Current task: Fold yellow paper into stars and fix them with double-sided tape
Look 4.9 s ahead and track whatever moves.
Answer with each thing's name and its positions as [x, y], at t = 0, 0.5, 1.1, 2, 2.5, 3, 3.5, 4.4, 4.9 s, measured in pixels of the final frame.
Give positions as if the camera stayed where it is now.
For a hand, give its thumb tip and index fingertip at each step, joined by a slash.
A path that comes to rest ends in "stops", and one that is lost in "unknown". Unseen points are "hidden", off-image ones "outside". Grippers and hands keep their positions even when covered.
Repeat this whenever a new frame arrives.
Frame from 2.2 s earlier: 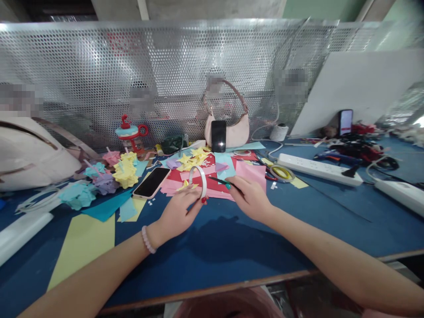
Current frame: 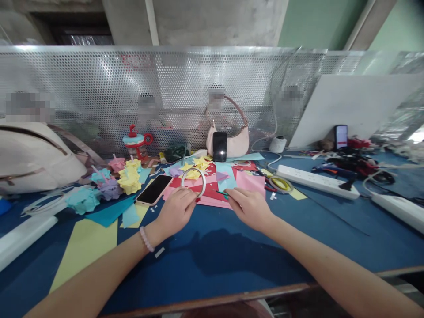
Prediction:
white double-sided tape roll: [194, 184] [193, 184] [195, 183] [190, 181] [201, 210] stops
green craft knife: [225, 194] [225, 195] [225, 195] [228, 194] [216, 197] stops
left hand: [195, 199]/[200, 199] [194, 198]/[199, 200] [195, 199]/[199, 201] [191, 198]/[197, 200] [217, 225]/[212, 221] [218, 228]/[213, 224] stops
right hand: [229, 196]/[223, 194] [229, 196]/[223, 195] [228, 196]/[223, 194] [230, 197]/[230, 200] [219, 210]/[214, 204] [221, 213]/[218, 216] [217, 217]/[217, 217] stops

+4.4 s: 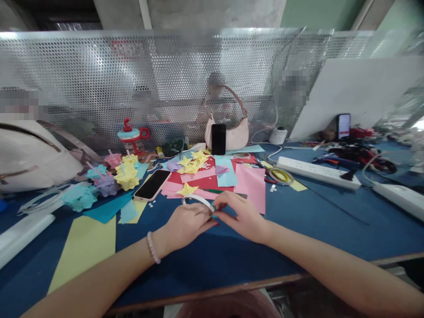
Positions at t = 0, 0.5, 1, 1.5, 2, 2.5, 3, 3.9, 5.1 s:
left hand: [217, 223]/[209, 220] [218, 224]/[209, 219] [218, 224]/[211, 219] [218, 224]/[210, 220] [217, 225]/[211, 220] [217, 224]/[212, 220] [217, 224]/[212, 220] [206, 218]/[203, 227] [203, 214]/[198, 224]
right hand: [215, 211]/[215, 212] [216, 211]/[216, 211] [215, 211]/[218, 211] [217, 208]/[218, 211] [221, 206]/[218, 206] [220, 206]/[218, 206] [221, 206]/[219, 206] [222, 203]/[221, 204] [219, 206]/[217, 202]

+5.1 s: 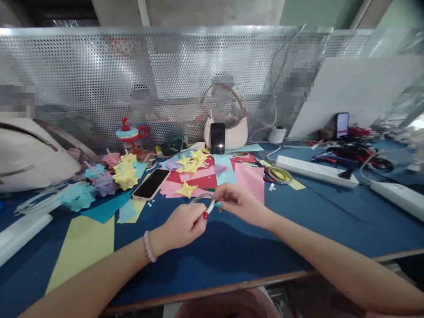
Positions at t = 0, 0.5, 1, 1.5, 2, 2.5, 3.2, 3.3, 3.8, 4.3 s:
white double-sided tape roll: [202, 206] [202, 205] [203, 206] [211, 221] [211, 226] stops
yellow paper star: [186, 190] [186, 190] [186, 190] [186, 190] [188, 190] [190, 186] [211, 199] [211, 198] [216, 196] [217, 193]
left hand: [202, 213]/[197, 223] [203, 213]/[200, 224] [205, 216]/[199, 225] [214, 234]/[207, 241] [189, 201]/[191, 193] [188, 192]/[189, 189] [202, 218]/[211, 218] [202, 214]/[210, 212] [212, 213]/[213, 224] [202, 209]/[205, 216]
right hand: [218, 205]/[216, 201] [218, 203]/[219, 201] [221, 204]/[219, 205] [229, 190]/[228, 190] [221, 201]/[216, 200] [221, 202]/[215, 201] [212, 206]/[210, 182] [212, 205]/[212, 180] [214, 204]/[217, 173] [218, 195]/[220, 176]

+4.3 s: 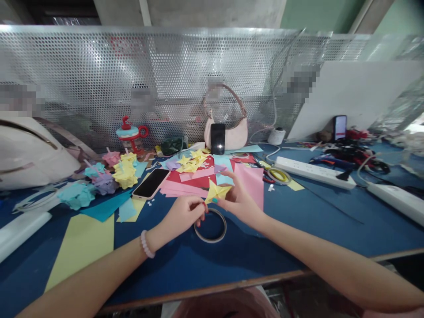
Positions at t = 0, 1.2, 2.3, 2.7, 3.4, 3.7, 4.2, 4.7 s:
yellow paper star: [217, 193] [214, 217] [213, 212] [205, 205] [189, 188] stops
left hand: [202, 208]/[204, 216] [204, 220]/[201, 227] [205, 220]/[203, 227] [201, 211]/[198, 218] [177, 195]/[175, 202] [177, 196]/[177, 204] stops
right hand: [218, 195]/[220, 176] [216, 209]/[211, 215] [213, 214]/[209, 215] [212, 211]/[202, 213] [220, 145]/[225, 143] [209, 142]/[222, 139] [209, 141]/[221, 137] [219, 140]/[220, 139]

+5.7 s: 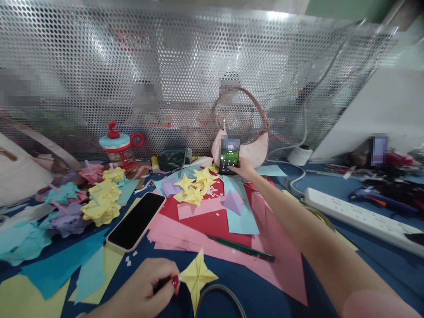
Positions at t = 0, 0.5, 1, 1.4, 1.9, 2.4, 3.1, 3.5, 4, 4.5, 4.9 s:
yellow paper star: [197, 276] [198, 275] [198, 276] [198, 276] [198, 276] [198, 278] [198, 284] [198, 285] [196, 294] [192, 285] [191, 272]
left hand: [171, 279]/[169, 297] [171, 279]/[169, 297] [171, 280]/[169, 298] [170, 281]/[170, 298] [170, 281]/[170, 298] [172, 281]/[169, 299] [170, 290]/[169, 308] [171, 290]/[170, 307] [170, 297]/[174, 309] [168, 296]/[172, 310] [172, 295]/[177, 294]

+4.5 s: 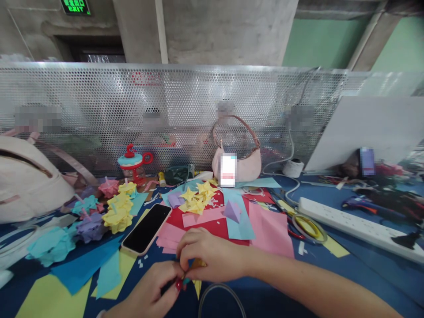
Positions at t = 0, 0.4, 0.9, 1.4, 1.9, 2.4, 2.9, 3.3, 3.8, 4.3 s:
white double-sided tape roll: [222, 308] [222, 308] [222, 308] [222, 308] [222, 308] [221, 309] [216, 278] [202, 260] stops
green craft knife: [240, 251] [240, 251] [240, 251] [240, 251] [240, 251] [240, 251] [237, 250] [235, 249] [233, 248] [237, 236]
yellow paper star: [197, 272] [196, 261] [196, 275] [189, 264] [189, 264] [189, 280] outside hidden hidden hidden
left hand: [179, 280]/[182, 293] [181, 280]/[185, 282] [185, 275]/[186, 279] [184, 266]/[180, 275] [181, 266]/[174, 280] [181, 275]/[169, 293] outside/[204, 308] outside outside outside
right hand: [187, 281]/[187, 276] [186, 273]/[186, 273] [181, 276]/[184, 270] [199, 255]/[195, 250] [220, 280]/[208, 261] [223, 303]/[212, 301] [223, 304]/[212, 299] [224, 275]/[220, 280] [231, 258]/[233, 255] [238, 236]/[232, 246]

